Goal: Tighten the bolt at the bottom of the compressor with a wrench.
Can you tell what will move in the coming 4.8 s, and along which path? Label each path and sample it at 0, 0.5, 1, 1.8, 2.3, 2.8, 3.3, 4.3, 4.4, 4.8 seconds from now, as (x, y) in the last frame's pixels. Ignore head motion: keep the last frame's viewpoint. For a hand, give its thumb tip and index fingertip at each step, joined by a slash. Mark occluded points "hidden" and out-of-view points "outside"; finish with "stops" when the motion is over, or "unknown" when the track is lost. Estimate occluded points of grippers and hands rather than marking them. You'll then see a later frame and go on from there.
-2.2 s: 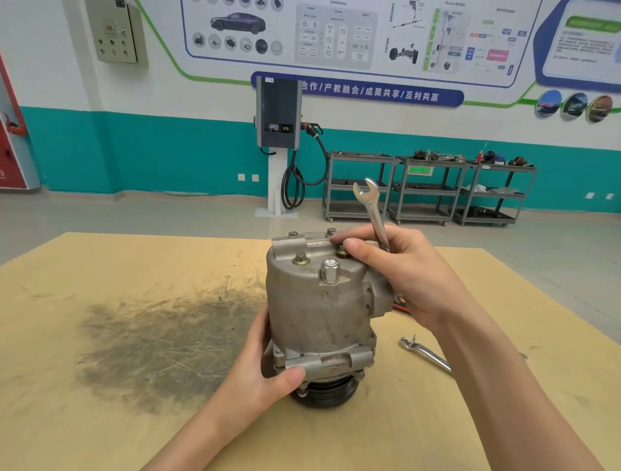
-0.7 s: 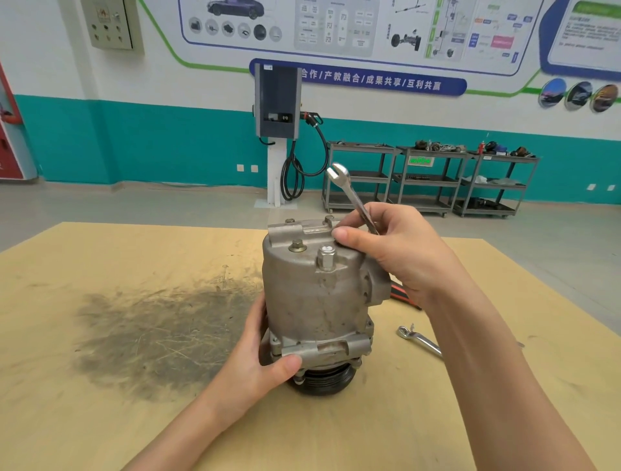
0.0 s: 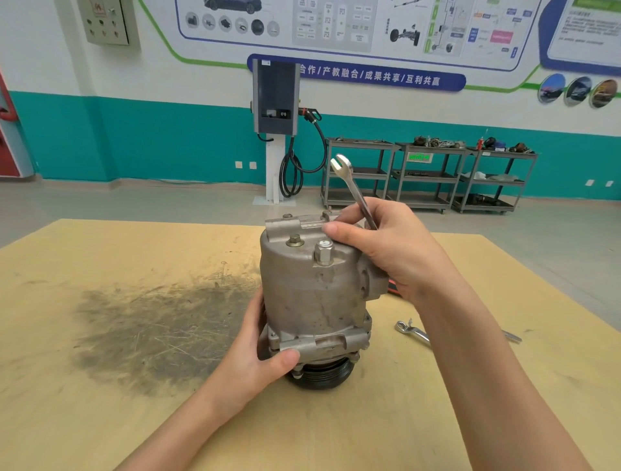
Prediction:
right hand: (318, 223)/(333, 227) (335, 229)/(329, 228) (327, 222)/(334, 223) (331, 228)/(329, 226) (332, 227)/(327, 223) (316, 226)/(338, 227) (335, 228)/(329, 227) (329, 228)/(330, 227) (325, 225)/(332, 229) (312, 225)/(344, 228)

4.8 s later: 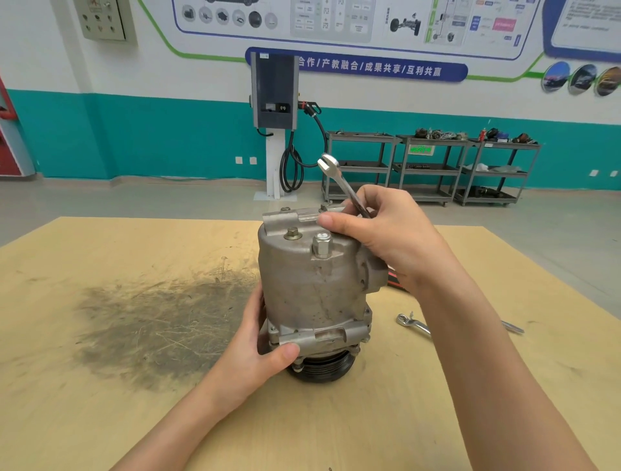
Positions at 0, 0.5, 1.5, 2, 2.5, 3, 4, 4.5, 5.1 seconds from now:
silver open-end wrench: (362, 209) (364, 211) (458, 163) (418, 185) (424, 192) (392, 265) (431, 198) (401, 198) (435, 216)
right hand: (310, 218)/(343, 221) (322, 220)/(330, 221) (457, 140)/(432, 160) (411, 162)/(402, 179) (396, 168)/(391, 199) (352, 236)/(359, 257) (444, 171)/(405, 198) (412, 168)/(388, 196) (446, 191)/(404, 212)

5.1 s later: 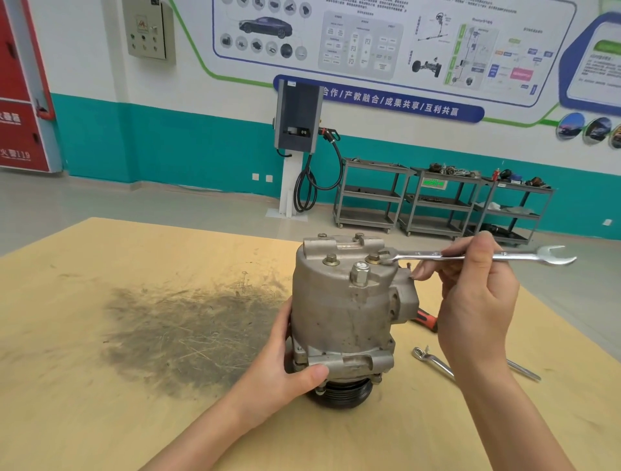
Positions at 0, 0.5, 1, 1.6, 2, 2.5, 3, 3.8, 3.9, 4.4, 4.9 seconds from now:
silver open-end wrench: (471, 256) (460, 263) (390, 293) (492, 248) (469, 260) (449, 260) (460, 271) (452, 261) (457, 262) (460, 272) (460, 269)
right hand: (484, 235)/(440, 249) (460, 240)/(426, 259) (365, 265)/(372, 281) (473, 222)/(440, 249) (464, 233)/(427, 257) (456, 240)/(425, 254) (452, 254)/(424, 263) (458, 243)/(422, 256) (460, 242)/(421, 256) (454, 251)/(421, 265) (457, 247)/(421, 263)

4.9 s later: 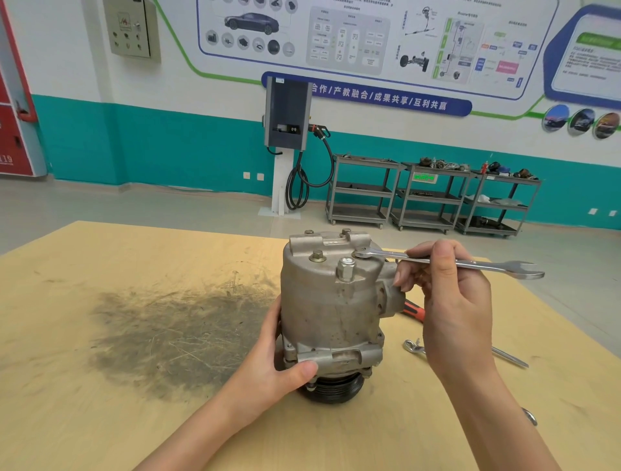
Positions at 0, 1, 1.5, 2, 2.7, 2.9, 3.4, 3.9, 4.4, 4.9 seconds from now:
silver open-end wrench: (442, 262) (442, 265) (443, 263) (408, 195) (409, 245) (425, 263) (487, 234) (393, 247) stops
left hand: (320, 363)/(291, 290) (321, 362)/(291, 291) (323, 363)/(292, 291) (335, 372)/(286, 290) (290, 335)/(283, 295) (288, 346)/(275, 287) (304, 368)/(285, 300) (312, 372)/(289, 305) (312, 364)/(290, 310) (311, 365)/(288, 321)
right hand: (440, 240)/(405, 257) (438, 243)/(406, 258) (441, 244)/(405, 258) (409, 175)/(379, 196) (399, 230)/(384, 243) (409, 249)/(392, 264) (475, 209)/(435, 232) (358, 241)/(341, 238) (345, 252)/(351, 255) (340, 254)/(349, 254)

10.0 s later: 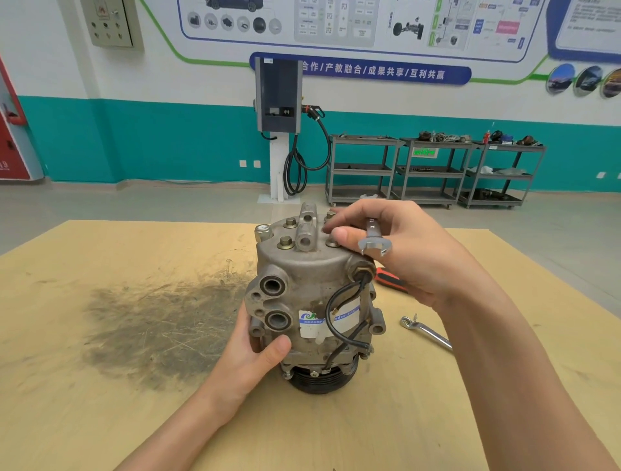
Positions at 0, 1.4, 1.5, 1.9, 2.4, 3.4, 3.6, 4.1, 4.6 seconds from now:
grey metal compressor: (312, 300) (313, 300) (313, 300) (327, 300) (334, 301) stops
silver open-end wrench: (373, 224) (367, 226) (367, 226) (384, 220) (399, 227) (398, 224) (403, 235) (402, 233) (399, 231)
left hand: (294, 340)/(276, 301) (294, 343)/(276, 300) (295, 350)/(278, 302) (313, 360)/(283, 300) (315, 358)/(282, 298) (320, 359)/(287, 290) (320, 357)/(285, 284) (320, 356)/(277, 277) (320, 353)/(279, 276)
right hand: (325, 235)/(324, 233) (319, 234)/(326, 239) (319, 234)/(328, 239) (345, 217)/(337, 216) (354, 226)/(359, 224) (350, 221)/(363, 225) (361, 226)/(352, 220) (358, 228)/(356, 227) (354, 228)/(361, 229)

